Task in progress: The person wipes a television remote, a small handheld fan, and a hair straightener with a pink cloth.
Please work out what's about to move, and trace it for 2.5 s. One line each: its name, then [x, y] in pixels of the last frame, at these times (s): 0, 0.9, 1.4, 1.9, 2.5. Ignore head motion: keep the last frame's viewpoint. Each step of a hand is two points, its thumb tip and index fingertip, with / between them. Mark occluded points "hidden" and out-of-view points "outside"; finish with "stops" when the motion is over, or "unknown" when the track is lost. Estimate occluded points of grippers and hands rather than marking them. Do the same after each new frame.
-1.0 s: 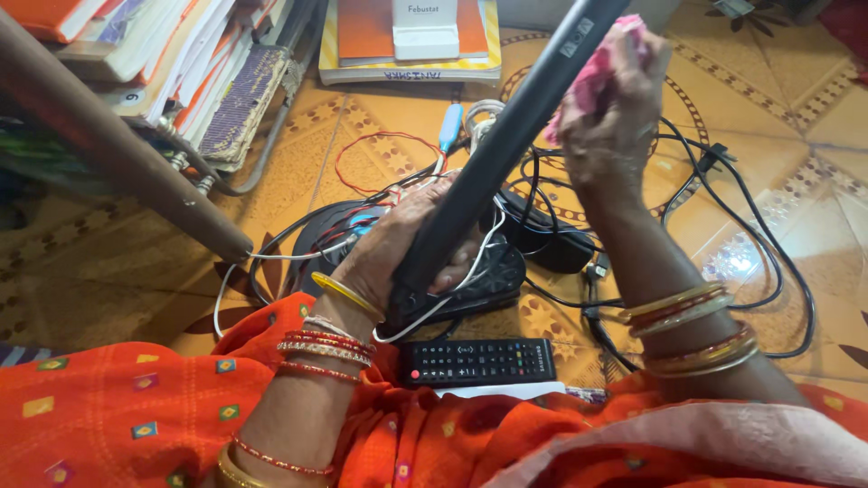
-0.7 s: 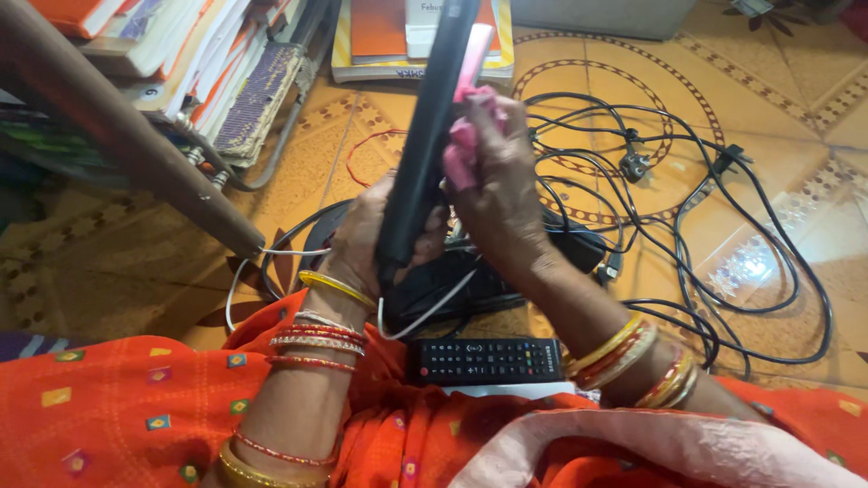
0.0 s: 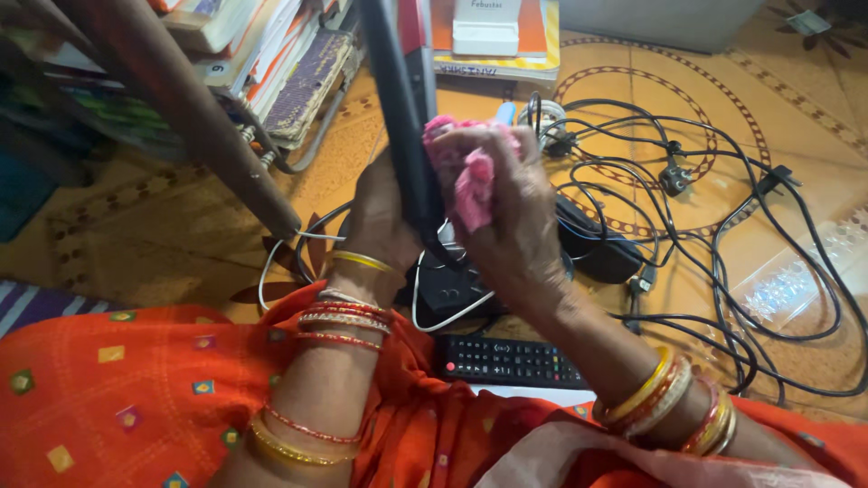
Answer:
black hair straightener: [406, 108] [424, 114] [451, 122] [477, 125] [537, 150]
pink cloth: [469, 168] [474, 168] [507, 145] [544, 125] [689, 55]
left hand: [403, 136]/[434, 135] [405, 113]/[445, 111] [430, 115]/[467, 137] [442, 114]/[494, 151] [489, 159]/[519, 204]
right hand: [454, 173]/[445, 141] [449, 183]/[445, 155] [479, 148]/[474, 118] [504, 104]/[521, 74] [673, 18]/[681, 18]

